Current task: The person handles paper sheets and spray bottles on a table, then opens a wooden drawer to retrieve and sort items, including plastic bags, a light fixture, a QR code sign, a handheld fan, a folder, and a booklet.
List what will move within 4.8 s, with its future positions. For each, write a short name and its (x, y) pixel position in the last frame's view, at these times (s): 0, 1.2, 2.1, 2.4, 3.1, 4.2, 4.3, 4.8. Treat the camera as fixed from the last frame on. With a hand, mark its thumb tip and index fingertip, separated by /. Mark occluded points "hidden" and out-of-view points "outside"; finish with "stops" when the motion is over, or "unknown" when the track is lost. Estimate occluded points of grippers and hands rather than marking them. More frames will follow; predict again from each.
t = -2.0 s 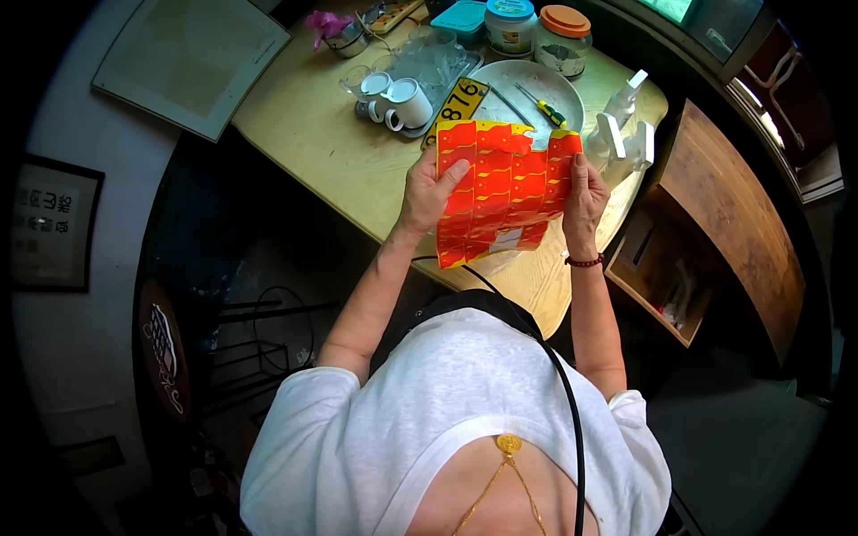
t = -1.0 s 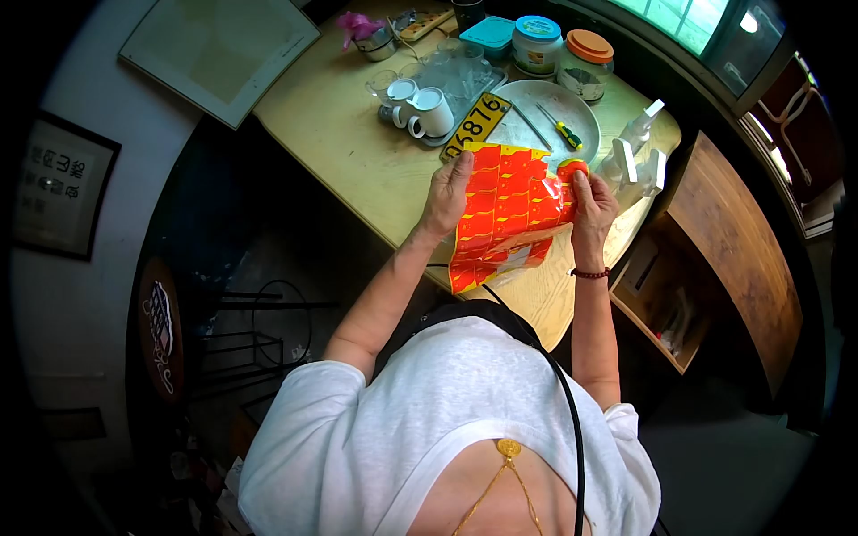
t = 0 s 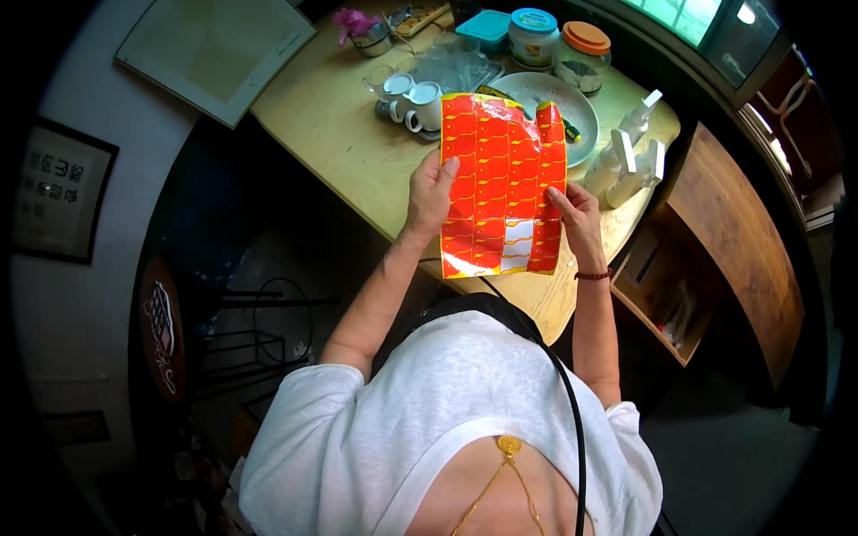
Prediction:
red patterned sticker sheet with white back: (503, 188) (521, 188) (531, 174) (523, 184) (544, 266) (568, 250) stops
yellow-backed paper sheet: hidden hidden (461, 215) (461, 215) (504, 188) (478, 185) (479, 184) (465, 172)
left hand: (455, 158)/(466, 153) (471, 180)/(468, 142) (494, 128)/(499, 123) (480, 156)/(481, 147) (480, 192)/(474, 183) (454, 181)/(470, 182) (459, 177)/(474, 179) (460, 175)/(460, 174)
right hand: (553, 189)/(546, 182) (567, 192)/(562, 180) (608, 155)/(598, 153) (569, 162)/(569, 147) (569, 242)/(570, 235) (500, 206)/(495, 198) (499, 208)/(493, 197) (507, 176)/(532, 150)

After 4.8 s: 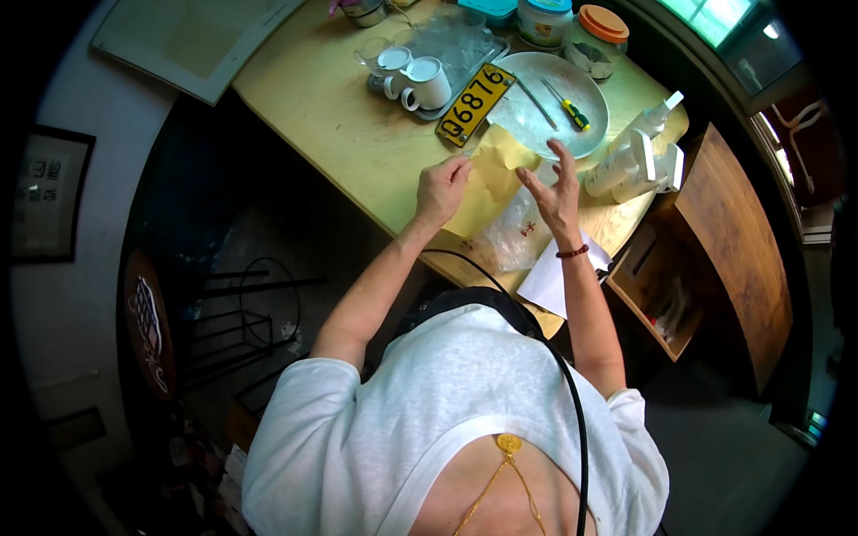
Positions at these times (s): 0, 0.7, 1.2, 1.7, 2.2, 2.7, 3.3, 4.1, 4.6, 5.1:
red patterned sticker sheet with white back: (552, 279) (552, 279) (565, 292) (583, 331) (564, 369) (612, 374) (685, 308) (641, 265) (650, 264) (650, 264)
yellow-backed paper sheet: (488, 181) (475, 189) (509, 207) (604, 267) (599, 333) (661, 290) (694, 263) hidden hidden hidden
left hand: (469, 168)/(469, 165) (440, 170)/(439, 168) (468, 187)/(468, 184) (555, 252)/(557, 243) (553, 315)/(560, 308) (621, 334)/(628, 328) (610, 235)/(607, 236) (557, 290)/(556, 279) (560, 290)/(557, 283) (564, 292)/(559, 285)
right hand: (522, 172)/(551, 144) (569, 204)/(575, 199) (563, 248)/(572, 237) (598, 270)/(617, 263) (596, 322)/(610, 323) (627, 344)/(640, 330) (703, 314)/(698, 312) (652, 285)/(654, 284) (681, 307)/(684, 305) (650, 321)/(646, 320)

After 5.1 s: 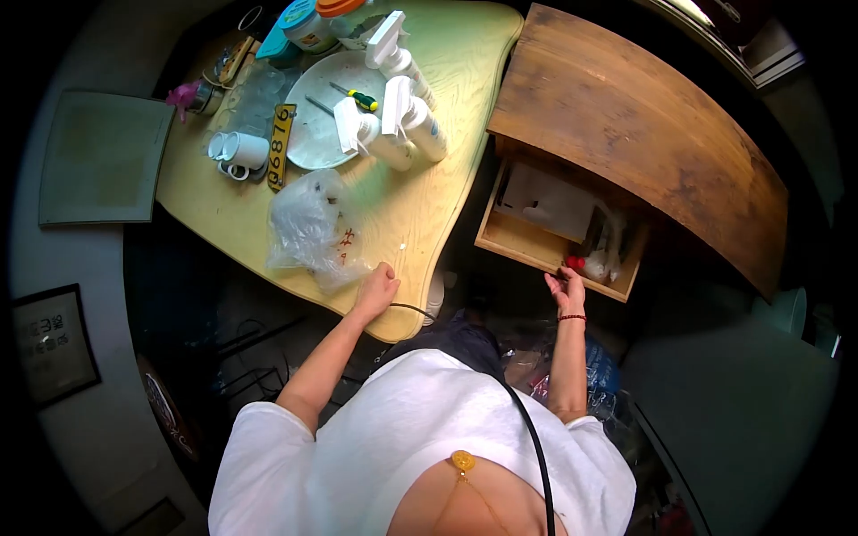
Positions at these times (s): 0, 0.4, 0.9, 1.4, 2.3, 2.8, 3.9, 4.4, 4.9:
white spray bottle: (399, 60) (399, 60) (399, 60) (399, 60) (399, 60) (426, 27) (401, 3) stops
white spray bottle: (417, 123) (417, 123) (417, 123) (417, 123) (417, 123) (421, 88) outside (434, 4) (399, 72)
left hand: (398, 284)/(390, 278) (397, 282)/(390, 275) (457, 283)/(454, 280) (520, 221)/(524, 226) (425, 173)/(401, 168) (441, 102)/(418, 102) (449, 37)/(432, 25) (354, 108)/(332, 109) (355, 102)/(337, 99)
right hand: (563, 266)/(560, 266) (566, 265)/(563, 265) (560, 265)/(556, 267) (572, 247)/(569, 248) (449, 85)/(446, 60) (423, 57)/(427, 37) (436, 9)/outside (443, 18)/(430, 0) (441, 54)/(419, 37)

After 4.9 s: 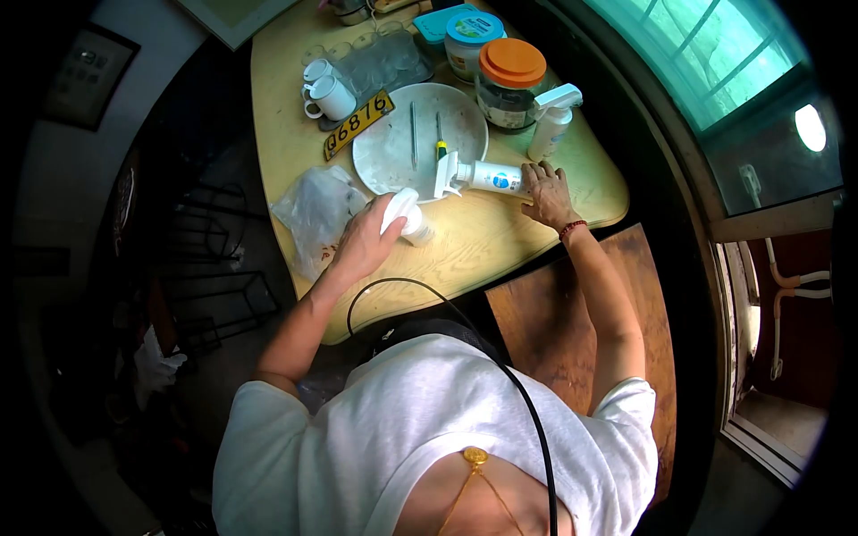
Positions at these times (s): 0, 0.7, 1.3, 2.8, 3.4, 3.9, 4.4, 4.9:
white spray bottle: (485, 177) (572, 151) (560, 144) stops
white spray bottle: (408, 218) (434, 198) (524, 194) (581, 175) stops
wooden drawer full of clutter: hidden hidden hidden hidden hidden hidden (540, 451) (514, 462)
left hand: (403, 220)/(397, 197) (430, 195)/(432, 170) (534, 177)/(539, 160) (424, 194)/(436, 197) (539, 409)/(554, 405) (570, 417)/(573, 409) stops
right hand: (528, 198)/(527, 168) (556, 173)/(577, 154) (555, 203)/(572, 180) (582, 226)/(617, 214) (515, 474)/(520, 472) (538, 465)/(540, 460) (547, 446)/(558, 446) (484, 478)/(490, 476)

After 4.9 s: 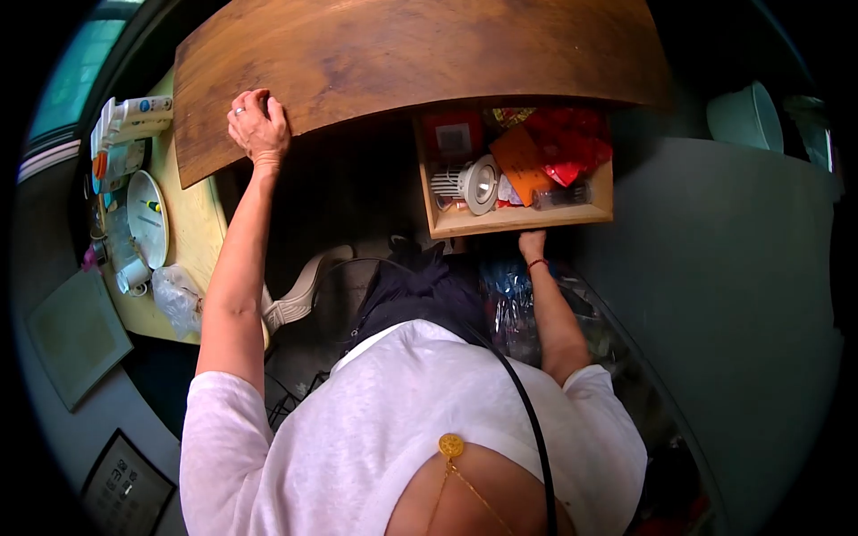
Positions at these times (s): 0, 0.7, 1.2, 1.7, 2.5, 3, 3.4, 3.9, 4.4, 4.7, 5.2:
red plastic bag: (570, 147) (570, 147) (570, 147) (573, 151) (567, 159) (567, 169) (528, 164) (493, 211) (491, 177) (484, 174) (440, 175)
clear and gold foil wrapping: (512, 117) (512, 117) (512, 117) (512, 117) (512, 117) (512, 117) (512, 117) (512, 117) (521, 129) (525, 135) (531, 143)
left hand: (273, 98)/(265, 93) (369, 180)/(368, 164) (433, 201)/(414, 190) (415, 203)/(412, 199) (491, 188)/(486, 187) (463, 101)/(474, 37) (467, 100)/(481, 36) (471, 97)/(480, 41) (482, 200)/(482, 158) (442, 186)/(446, 166) (386, 215)/(387, 193)
right hand: (524, 221)/(526, 211) (538, 209)/(543, 207) (537, 216)/(544, 212) (587, 145)/(606, 155) (564, 174)/(574, 161) (604, 130)/(616, 139) (556, 113)/(576, 117) (529, 184)/(527, 185) (524, 155)/(515, 147) (559, 131)/(587, 112) (546, 125)/(560, 115)

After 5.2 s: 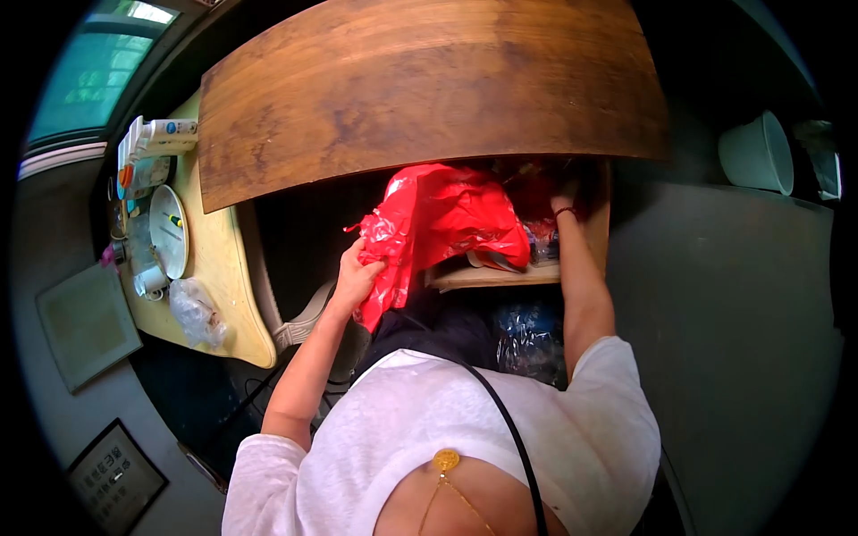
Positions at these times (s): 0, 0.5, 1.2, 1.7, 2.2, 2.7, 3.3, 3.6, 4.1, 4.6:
red plastic bag: (436, 225) (434, 224) (419, 203) (410, 157) (413, 141) (414, 143) (411, 137) (335, 166) (303, 215) (256, 223)
clear and gold foil wrapping: (534, 188) (540, 200) (536, 204) (535, 211) (520, 205) (519, 213) (575, 248) (601, 240) (555, 169) (309, 102)
left hand: (383, 261)/(385, 241) (380, 258)/(383, 235) (345, 243)/(347, 217) (350, 184)/(352, 169) (351, 147)/(345, 135) (355, 139)/(350, 124) (344, 137)/(349, 131) (268, 225)/(276, 218) (287, 299)/(287, 282) (239, 290)/(243, 286)
right hand: (547, 172)/(561, 161) (560, 208)/(568, 209) (525, 155)/(547, 143) (529, 245)/(536, 248) (531, 160)/(553, 142) (541, 167)/(550, 150) (620, 218)/(615, 211) (624, 234)/(613, 222) (606, 126)/(590, 107) (258, 33)/(255, 21)

